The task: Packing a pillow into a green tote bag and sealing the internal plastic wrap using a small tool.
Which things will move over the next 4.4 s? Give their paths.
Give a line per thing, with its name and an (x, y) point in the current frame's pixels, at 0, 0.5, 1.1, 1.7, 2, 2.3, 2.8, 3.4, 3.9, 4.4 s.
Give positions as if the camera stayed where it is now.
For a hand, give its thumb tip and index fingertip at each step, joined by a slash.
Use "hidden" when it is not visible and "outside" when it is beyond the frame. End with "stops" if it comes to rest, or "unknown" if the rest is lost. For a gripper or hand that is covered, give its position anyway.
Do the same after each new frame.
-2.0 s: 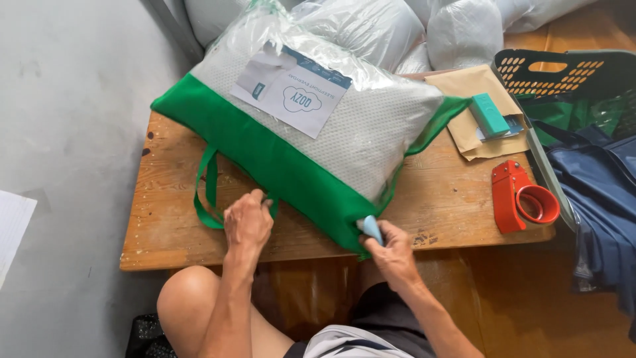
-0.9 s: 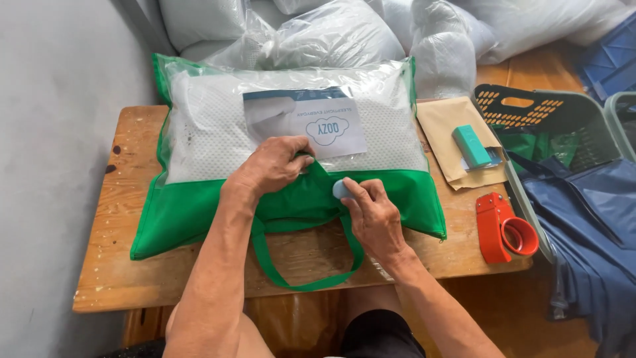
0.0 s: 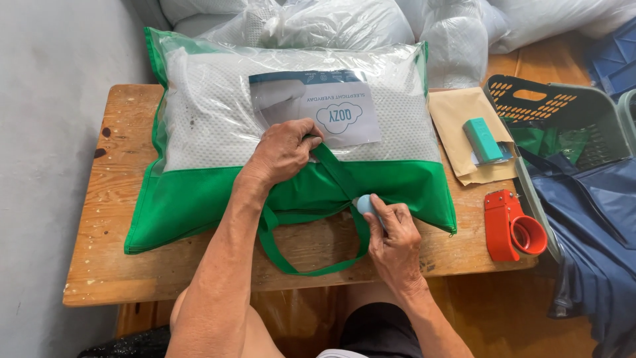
small light blue brush: (369, 209) (338, 217) (352, 218) (369, 199) (332, 239) (353, 218) (348, 222) (345, 224) (355, 203) (319, 153)
right hand: (369, 213)/(371, 196) (340, 221)/(338, 211) (355, 224)/(354, 217) (369, 205)/(371, 201) (336, 244)/(335, 238) (348, 229)/(351, 195) (345, 232)/(344, 207) (343, 234)/(342, 207) (351, 210)/(354, 196) (313, 161)/(317, 146)

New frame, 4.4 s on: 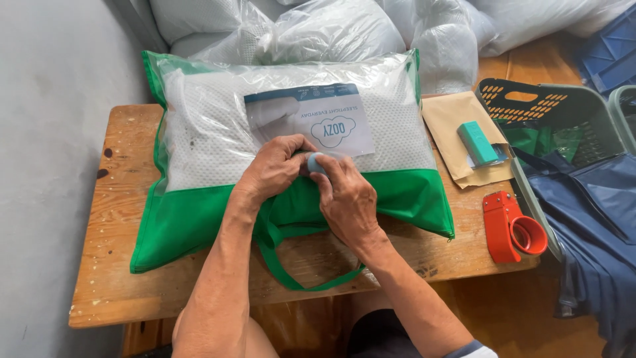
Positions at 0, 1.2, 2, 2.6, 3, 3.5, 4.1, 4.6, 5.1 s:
small light blue brush: (317, 165) (358, 176) (333, 179) (352, 148) (346, 148) (349, 180) (327, 184) (341, 153) (313, 158)
left hand: (314, 156)/(322, 157) (333, 162)/(351, 142) (305, 127)/(339, 128) (333, 152)/(339, 136) (340, 150)/(336, 140) (327, 168)/(341, 146) (281, 114)/(340, 121) (289, 111)/(339, 112) (323, 131)/(333, 110)
right hand: (312, 173)/(315, 159) (347, 177)/(355, 162) (318, 182)/(324, 163) (358, 154)/(355, 142) (348, 151)/(349, 136) (336, 189)/(336, 165) (313, 191)/(316, 170) (332, 162)/(339, 138) (315, 164)/(312, 145)

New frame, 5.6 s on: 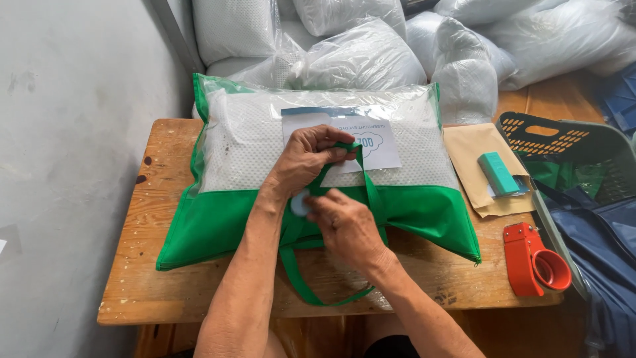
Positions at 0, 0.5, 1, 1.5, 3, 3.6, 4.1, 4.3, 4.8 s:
small light blue brush: (303, 205) (304, 205) (304, 212) (289, 228) (456, 235) (357, 307) (337, 320) (341, 321) (327, 328)
left hand: (348, 154)/(354, 138) (345, 165)/(340, 136) (333, 151)/(335, 145) (325, 148)/(329, 142) (325, 201)/(319, 166) (301, 248)/(262, 238) (309, 316)/(315, 324) (313, 318)/(313, 330) (302, 315)/(306, 318)
right hand: (311, 210)/(303, 204) (311, 211)/(306, 202) (310, 222)/(305, 209) (294, 235)/(290, 225) (442, 236)/(443, 229) (343, 314)/(348, 311) (340, 326)/(338, 310) (337, 329)/(332, 310) (325, 336)/(321, 318)

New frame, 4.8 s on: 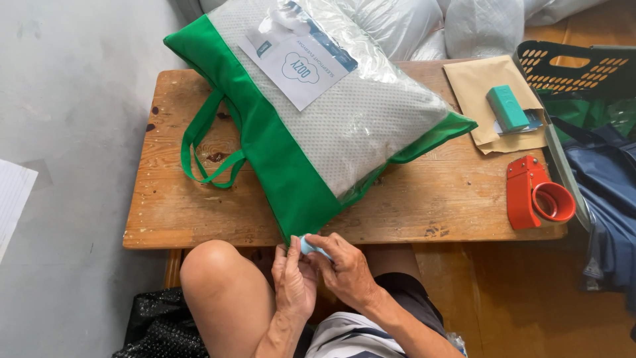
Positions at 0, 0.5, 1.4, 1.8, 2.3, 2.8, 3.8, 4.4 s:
pillow in green and clear tote bag: (310, 102) (310, 106) (307, 109) (305, 112) (303, 108) (304, 110) stops
small light blue brush: (313, 247) (340, 220) (356, 206) (345, 208) (349, 209) (324, 221) (363, 201) (355, 207)
left hand: (293, 238)/(298, 241) (293, 240)/(295, 233) (289, 229)/(307, 220) (300, 224)/(311, 224) (298, 219)/(315, 211) (305, 216)/(325, 220) (301, 213)/(320, 206) (315, 210)/(334, 213)
right hand: (312, 253)/(307, 237) (335, 223)/(336, 208) (356, 211)/(356, 194) (348, 215)/(346, 198) (347, 213)/(347, 195) (329, 229)/(323, 212) (363, 208)/(365, 191) (356, 214)/(357, 198)

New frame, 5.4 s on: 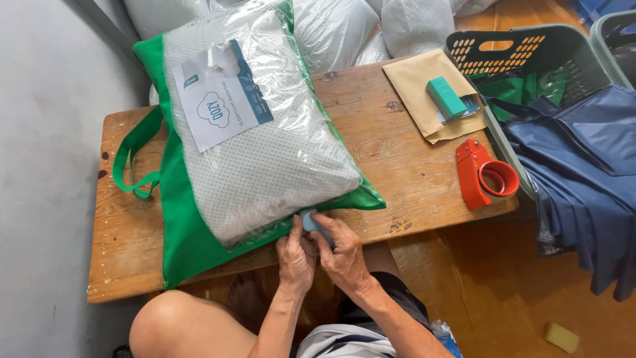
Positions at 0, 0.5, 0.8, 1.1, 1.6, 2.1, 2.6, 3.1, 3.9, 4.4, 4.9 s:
small light blue brush: (314, 225) (354, 212) (348, 217) (345, 219) (377, 215) (398, 215) (393, 217) (390, 214) (384, 207) stops
left hand: (297, 217)/(311, 221) (295, 221)/(308, 213) (319, 212)/(327, 208) (324, 206)/(339, 200) (347, 205)/(356, 197) (345, 210)/(363, 206) (344, 217)/(361, 216) (327, 235)/(335, 244) (322, 242)/(332, 252) (315, 247)/(324, 257) (312, 250)/(321, 260)
right hand: (315, 231)/(312, 215) (350, 216)/(352, 199) (343, 222)/(343, 205) (337, 225)/(339, 208) (370, 220)/(375, 205) (392, 221)/(396, 203) (389, 224)/(393, 208) (384, 222)/(393, 205) (384, 217)/(391, 198) stops

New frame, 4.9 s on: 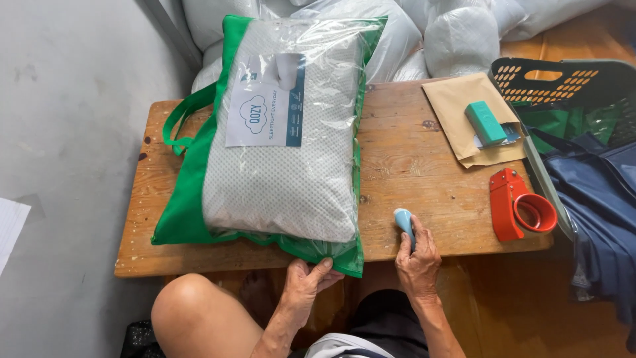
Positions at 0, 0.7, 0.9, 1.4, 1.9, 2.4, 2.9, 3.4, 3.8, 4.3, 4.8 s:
pillow in green and clear tote bag: (275, 141) (272, 145) (276, 146) (277, 143) (291, 149) (291, 147) (293, 144) (306, 153) (293, 168) (327, 146) (292, 165)
small light blue brush: (405, 225) (405, 228) (418, 215) (448, 191) (466, 138) (464, 115) (465, 126) stops
left hand: (331, 259)/(339, 271) (330, 255)/(332, 256) (252, 229)/(263, 228) (196, 199)/(203, 222) (244, 221)/(243, 233) (250, 221)/(249, 228) (266, 224)/(251, 221) (305, 269)/(282, 243) (219, 160)/(202, 164) (278, 142)/(274, 127) (247, 166)/(227, 181)
right hand: (407, 234)/(413, 217) (406, 236)/(415, 216) (421, 228)/(430, 204) (452, 203)/(457, 190) (470, 155)/(469, 133) (465, 131)/(462, 120) (375, 178)/(385, 149) (401, 197)/(394, 186) (395, 208)/(397, 174) (429, 218)/(429, 182) (366, 193)/(383, 144)

